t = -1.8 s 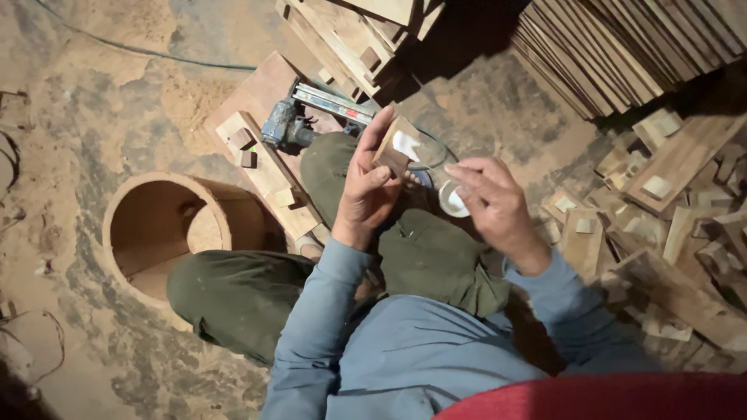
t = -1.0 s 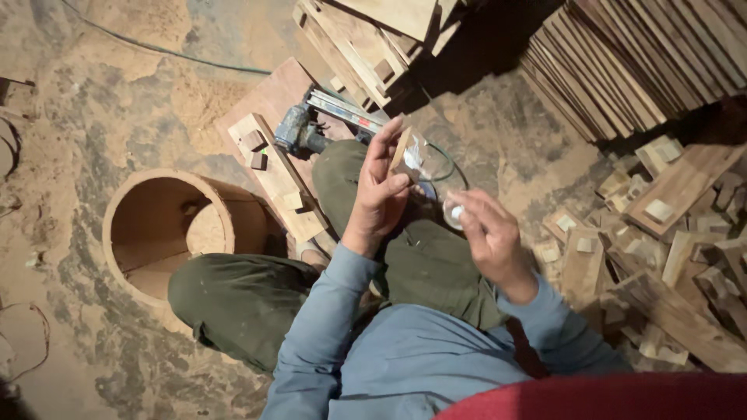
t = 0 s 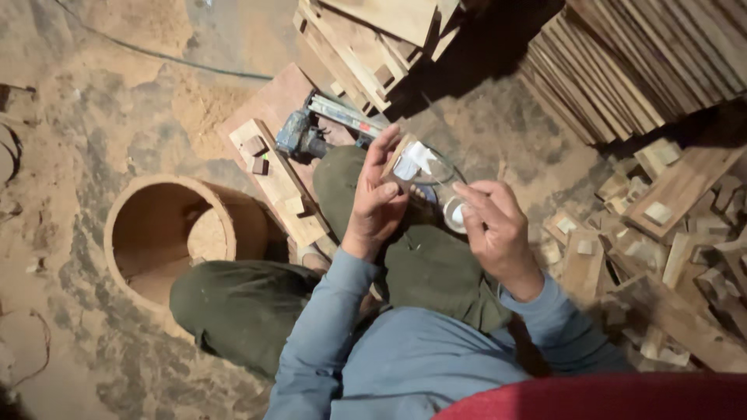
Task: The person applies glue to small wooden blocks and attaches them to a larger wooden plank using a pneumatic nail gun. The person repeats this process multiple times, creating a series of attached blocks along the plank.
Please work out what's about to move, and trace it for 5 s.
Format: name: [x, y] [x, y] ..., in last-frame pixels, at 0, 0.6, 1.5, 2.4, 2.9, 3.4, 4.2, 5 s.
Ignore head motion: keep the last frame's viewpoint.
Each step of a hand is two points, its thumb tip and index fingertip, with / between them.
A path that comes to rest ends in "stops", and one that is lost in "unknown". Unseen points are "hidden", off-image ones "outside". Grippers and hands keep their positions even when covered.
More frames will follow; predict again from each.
metal glue spreader: [444, 175] [507, 121] [443, 64] [428, 65] [424, 70] [337, 130] [268, 200] [260, 182]
oblong wooden block: [404, 162] [303, 97] [285, 85] stops
small square wooden block: [260, 166] [260, 166] [260, 166] [260, 166] [254, 145] [186, 225] [168, 274] [201, 297]
small square wooden block: [256, 146] [256, 146] [256, 146] [256, 146] [239, 160] [209, 186] [176, 231] [216, 248]
left hand: [392, 189]/[395, 127] [309, 121]/[278, 63] [297, 108]/[275, 58] [274, 167]/[242, 144] [261, 145]/[240, 111] [200, 222]/[197, 175] [208, 264]/[178, 224] [237, 287]/[220, 222]
right hand: [469, 200]/[463, 181] [516, 171]/[508, 154] [456, 108]/[447, 96] [454, 110]/[444, 95] [450, 109]/[441, 95] [369, 170]/[354, 145] [298, 253]/[290, 235] [272, 244]/[280, 199]

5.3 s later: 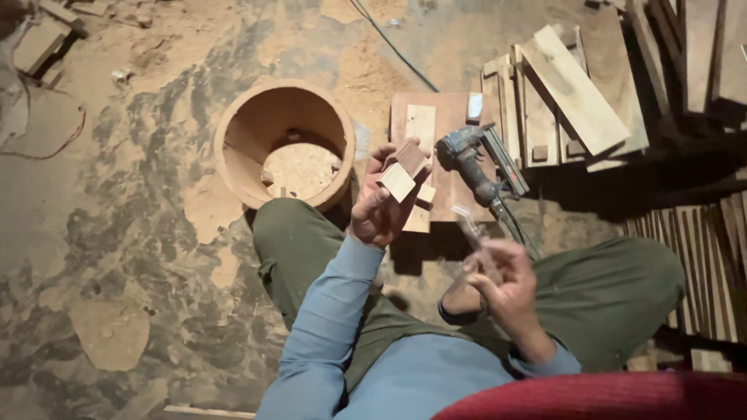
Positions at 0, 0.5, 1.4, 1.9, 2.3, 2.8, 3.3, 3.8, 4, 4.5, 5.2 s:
metal glue spreader: [476, 239] [460, 208] [458, 219] [461, 185] [460, 183] [574, 320] hidden hidden hidden hidden hidden
small square wooden block: [397, 182] [420, 197] [412, 189] [421, 196] [421, 188] [399, 162] [467, 156] [462, 136] [463, 109] [448, 121] [448, 121]
small square wooden block: [410, 157] [435, 175] [423, 166] [435, 172] [435, 166] [412, 149] [469, 134] [460, 112] [463, 90] [447, 106] [447, 106]
pale wooden spacer piece: [426, 195] [426, 195] [426, 195] [426, 195] [426, 195] [426, 195] [426, 195] [426, 195] [426, 195] [426, 195] [415, 242]
left hand: [388, 196]/[396, 145] [410, 209]/[423, 159] [406, 203]/[410, 153] [407, 205]/[416, 157] [408, 199]/[417, 154] [389, 168]/[388, 142] [457, 170]/[439, 110] [458, 156]/[445, 100] [435, 125]/[418, 108] [378, 128]/[374, 144] [405, 243]/[396, 234]
right hand: [475, 268]/[491, 240] [471, 237]/[477, 213] [484, 246]/[469, 218] [492, 230]/[478, 196] [504, 225]/[487, 192] [586, 332]/[587, 317] [605, 251]/[628, 228] [459, 158]/[456, 101] [462, 127]/[458, 85] [452, 129]/[448, 97] [417, 251]/[417, 231]

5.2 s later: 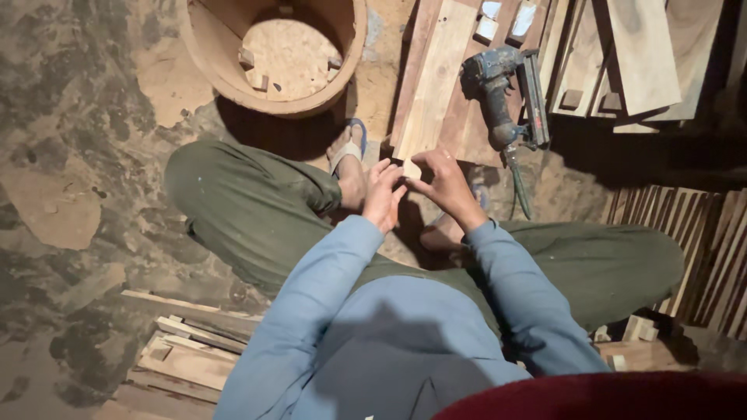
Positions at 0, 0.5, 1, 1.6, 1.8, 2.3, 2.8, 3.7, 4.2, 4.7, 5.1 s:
small square wooden block: [486, 31] [486, 31] [486, 31] [486, 31] [486, 31] [486, 31] [486, 31] [486, 31] [485, 31] [480, 91] [435, 146]
left hand: [399, 170]/[390, 156] [417, 175]/[397, 150] [422, 181]/[404, 158] [418, 170]/[400, 160] [419, 177]/[403, 163] [415, 180]/[421, 151] [406, 174]/[407, 146] [410, 175]/[400, 167] [411, 180]/[401, 175] [416, 175]/[403, 169] [418, 171]/[387, 136]
right hand: [412, 181]/[417, 160] [415, 184]/[418, 160] [422, 183]/[413, 165] [438, 66]/[441, 40] [427, 49]/[428, 21] [421, 181]/[421, 173] [431, 171]/[439, 163] [415, 177]/[423, 153] [483, 46]/[501, 14] [483, 106]/[489, 80] [443, 151]/[444, 125]

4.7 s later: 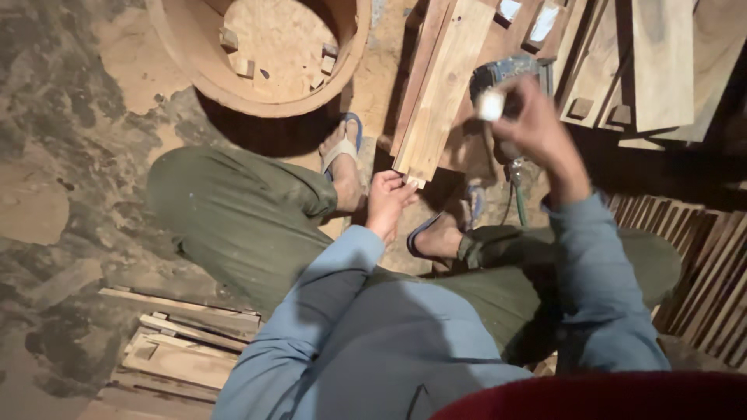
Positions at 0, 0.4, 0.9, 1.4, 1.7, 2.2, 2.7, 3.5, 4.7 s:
small square wooden block: [490, 105] [437, 161] [428, 160] [419, 158] stops
blue pneumatic nail gun: [509, 84] [509, 84] [509, 84] [509, 84] [509, 84] [509, 84] [512, 100] [465, 177] [485, 175]
left hand: [414, 182]/[400, 173] [417, 181]/[386, 143] [413, 183]/[402, 136] [414, 181]/[419, 135] [412, 184]/[418, 143] stops
right hand: [492, 120]/[500, 92] [445, 165]/[448, 138] [418, 159]/[425, 146] [428, 154]/[430, 137] [428, 152]/[429, 136] [437, 157]/[438, 138] [487, 104]/[527, 67] [464, 185]/[483, 143] [487, 174]/[504, 133]

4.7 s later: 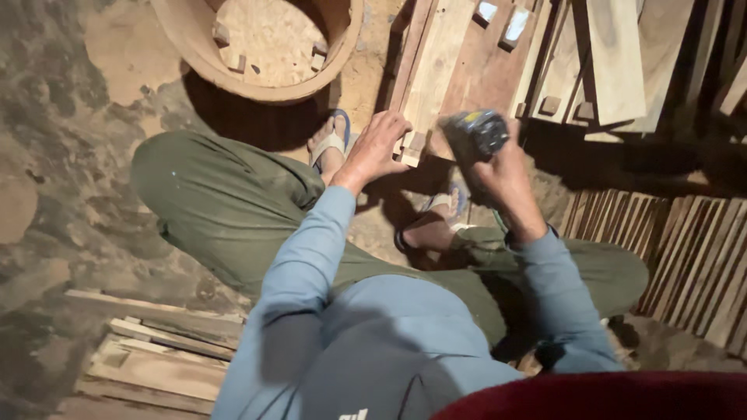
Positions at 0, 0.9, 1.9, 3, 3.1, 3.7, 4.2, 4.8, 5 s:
small square wooden block: [414, 141] [414, 141] outside [440, 24] stops
small square wooden block: [484, 13] [484, 13] [484, 13] [484, 13] [484, 13] [484, 13] [467, 63] [435, 105] [425, 118]
pale wooden spacer piece: [410, 160] [400, 162] [373, 124] [394, 163] [391, 171] [392, 173] [395, 173] [386, 171] [387, 171]
light wooden plank: [435, 70] [435, 67] [427, 70] [418, 76] [418, 84] stops
blue pneumatic nail gun: [476, 142] [493, 119] stops
left hand: [404, 167]/[409, 128] [399, 164]/[396, 153] [379, 134]/[371, 109] [395, 168]/[393, 149] [390, 174]/[391, 156] [388, 180]/[390, 159] [390, 181]/[395, 138] [390, 179]/[393, 126] [391, 179]/[394, 125]
right hand: [474, 154]/[488, 116] [434, 105]/[413, 85] outside [404, 171]/[411, 152] [400, 180]/[409, 158] [488, 40]/[500, 21] [460, 75]/[473, 53] [397, 161]/[403, 141] [397, 155]/[400, 141]

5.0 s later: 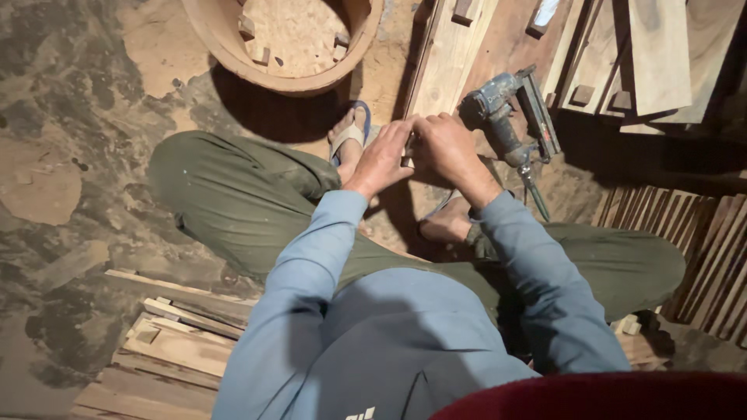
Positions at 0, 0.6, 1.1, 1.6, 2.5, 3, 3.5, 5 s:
small square wooden block: [448, 108] [417, 147] [421, 148] [419, 145] [419, 145] [419, 145] [419, 145] [523, 241]
pale wooden spacer piece: [407, 162] [414, 165] [415, 166] [415, 164] [408, 159] [407, 156] [417, 161] [388, 123]
light wooden plank: [444, 68] [444, 68] [444, 68] [444, 68] [444, 68] [444, 68] [444, 68] [600, 156]
blue pneumatic nail gun: [509, 112] [509, 112] [509, 112] [509, 111] [460, 150] [463, 143] [500, 124] [488, 100]
left hand: [411, 171]/[415, 116] [411, 173]/[419, 127] [410, 174]/[418, 132] [410, 170]/[419, 131] [410, 164]/[420, 129] [409, 164]/[419, 130] [412, 166]/[419, 127] [391, 130]/[381, 115]
right hand: [417, 146]/[420, 132] [422, 145]/[425, 134] [435, 134]/[442, 125] [485, 126]/[510, 89] [463, 172]/[470, 130] [463, 173]/[466, 133] [496, 146]/[519, 98] [544, 258]/[548, 239]

